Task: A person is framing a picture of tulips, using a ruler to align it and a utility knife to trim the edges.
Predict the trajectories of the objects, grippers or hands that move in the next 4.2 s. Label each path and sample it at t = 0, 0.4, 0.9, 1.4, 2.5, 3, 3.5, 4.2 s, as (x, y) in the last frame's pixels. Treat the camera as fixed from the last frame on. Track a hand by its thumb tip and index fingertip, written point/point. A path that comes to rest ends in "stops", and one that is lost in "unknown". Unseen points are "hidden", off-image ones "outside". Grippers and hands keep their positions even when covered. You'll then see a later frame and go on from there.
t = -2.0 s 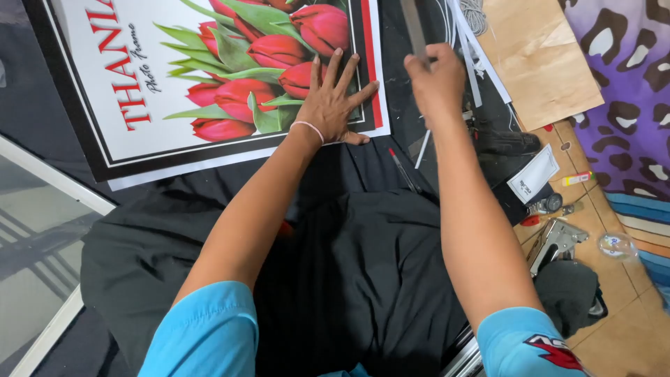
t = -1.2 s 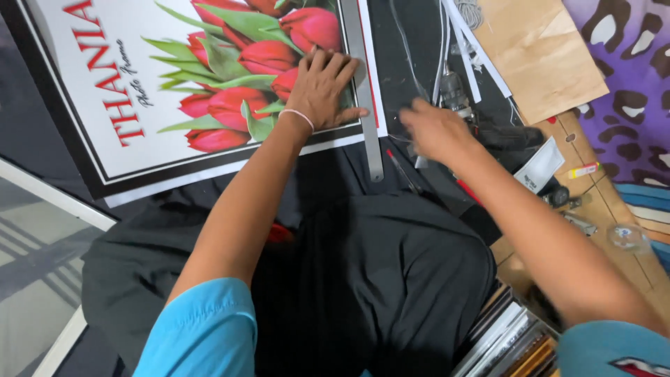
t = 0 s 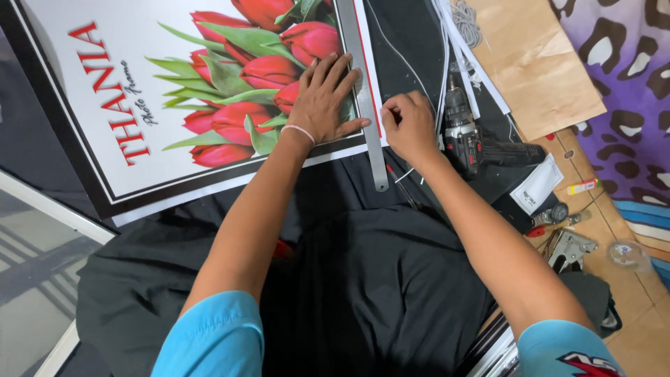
steel ruler: (363, 89) (366, 90) (368, 89) (374, 88) (371, 93) (368, 97) (369, 98) (377, 96)
left hand: (371, 122)/(358, 72) (371, 121)/(362, 69) (375, 95)/(357, 42) (376, 95)/(367, 36) (377, 97)/(363, 33) (368, 97)/(357, 32) (372, 94)/(357, 21) (380, 87)/(368, 19)
right hand: (387, 111)/(386, 112) (375, 142)/(378, 116) (392, 93)/(400, 66) (377, 141)/(380, 108) (377, 148)/(375, 116) (385, 137)/(381, 112) (386, 135)/(382, 109) (386, 140)/(388, 107)

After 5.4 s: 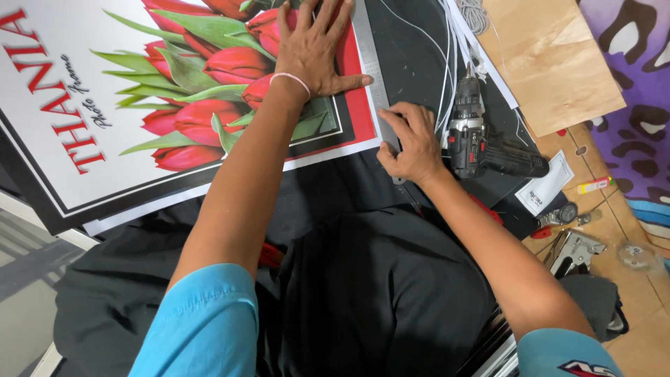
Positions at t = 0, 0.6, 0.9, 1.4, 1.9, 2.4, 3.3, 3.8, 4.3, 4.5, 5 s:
tulip poster with black border: (170, 84) (167, 83) (167, 84) (167, 85) (166, 85) (169, 85) (169, 85) (169, 87) (168, 97) (168, 96) (173, 95)
right hand: (386, 143)/(383, 112) (396, 140)/(399, 101) (392, 140)/(396, 98) (393, 138)/(390, 102) (376, 149)/(393, 105) (393, 152)/(403, 121) (391, 145)/(396, 115) (394, 149)/(395, 124) (396, 146)/(401, 123) stops

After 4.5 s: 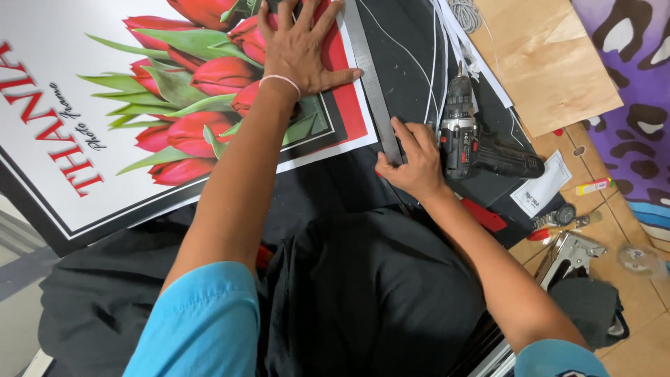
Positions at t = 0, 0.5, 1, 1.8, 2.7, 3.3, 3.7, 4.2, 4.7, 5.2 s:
steel ruler: (372, 82) (373, 83) (374, 78) (373, 81) (360, 67) (342, 84) (347, 93) (347, 90) (350, 90) (347, 83)
left hand: (364, 73)/outside (364, 77)/(341, 3) (364, 76)/outside (362, 77)/outside (333, 57)/(323, 7) (350, 74)/(321, 12) (350, 89)/(328, 7) (354, 85)/(325, 1) stops
right hand: (385, 150)/(395, 121) (388, 152)/(395, 123) (388, 149)/(394, 118) (387, 143)/(391, 115) (361, 116)/(377, 101) (349, 136)/(362, 113) (377, 129)/(376, 108) (367, 138)/(372, 115) (370, 138)/(369, 119) (365, 143)/(368, 119)

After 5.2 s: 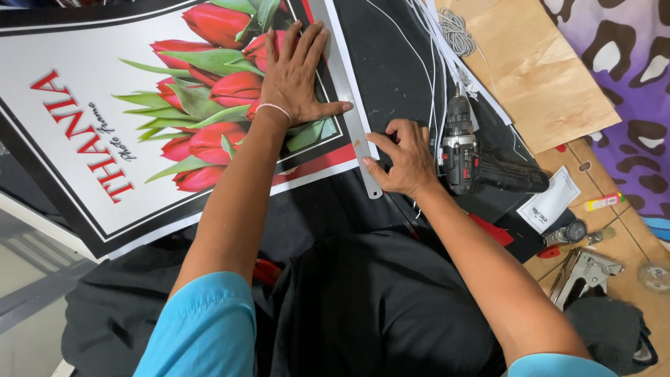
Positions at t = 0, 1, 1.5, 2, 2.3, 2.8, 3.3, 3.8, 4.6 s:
right hand: (365, 158)/(369, 135) (364, 160)/(370, 137) (380, 161)/(375, 135) (375, 163)/(376, 135) (376, 161)/(371, 134) (371, 161)/(371, 136) (373, 162)/(371, 136) (374, 166)/(373, 135) (368, 169)/(370, 137)

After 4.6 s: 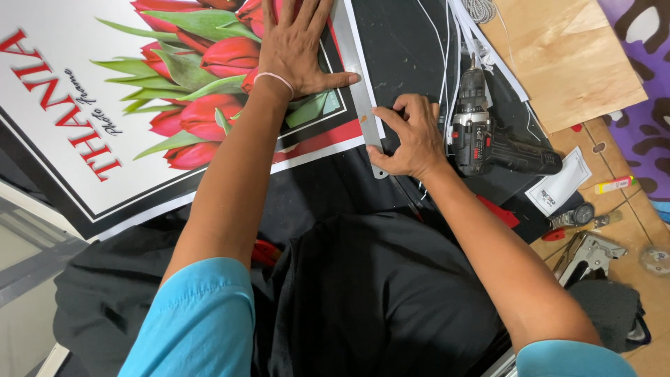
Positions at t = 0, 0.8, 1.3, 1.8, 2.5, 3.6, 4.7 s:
red utility knife: (498, 212) (498, 212) (498, 212) (498, 212) (498, 212) (448, 155) (402, 102)
left hand: (361, 79)/outside (362, 80)/outside (362, 81)/outside (362, 97)/(333, 1) (361, 94)/outside (355, 103)/outside (351, 84)/outside
right hand: (372, 148)/(375, 112) (371, 148)/(374, 112) (373, 147)/(374, 112) (368, 149)/(375, 113) (506, 196)/(520, 214) (422, 164)/(436, 150) (387, 130)/(399, 127)

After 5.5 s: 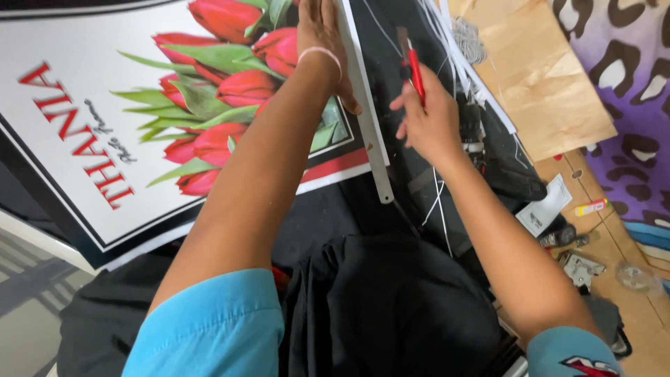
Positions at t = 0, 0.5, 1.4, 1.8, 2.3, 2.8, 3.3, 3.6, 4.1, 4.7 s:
steel ruler: (362, 103) (360, 95) (364, 104) (366, 111) (367, 113) (368, 120) (369, 128) (370, 128) (373, 137) (376, 147)
red utility knife: (414, 71) hidden hidden (351, 37) (367, 99) (369, 107) (372, 123) (376, 140) (384, 162) (387, 181)
left hand: (358, 118)/(339, 24) (361, 115)/(347, 24) (360, 114)/(356, 21) (360, 115)/(350, 38) (359, 116)/(335, 73) (361, 113)/(348, 65) (367, 127)/(354, 60) (365, 125)/(359, 62) unknown
right hand: (407, 86)/(408, 58) outside (352, 20)/(344, 9) (365, 62)/(361, 22) (380, 124)/(379, 87) (372, 136)/(378, 91) (372, 138)/(378, 92) (377, 159)/(383, 116) (385, 182)/(390, 141) (387, 196)/(393, 157)

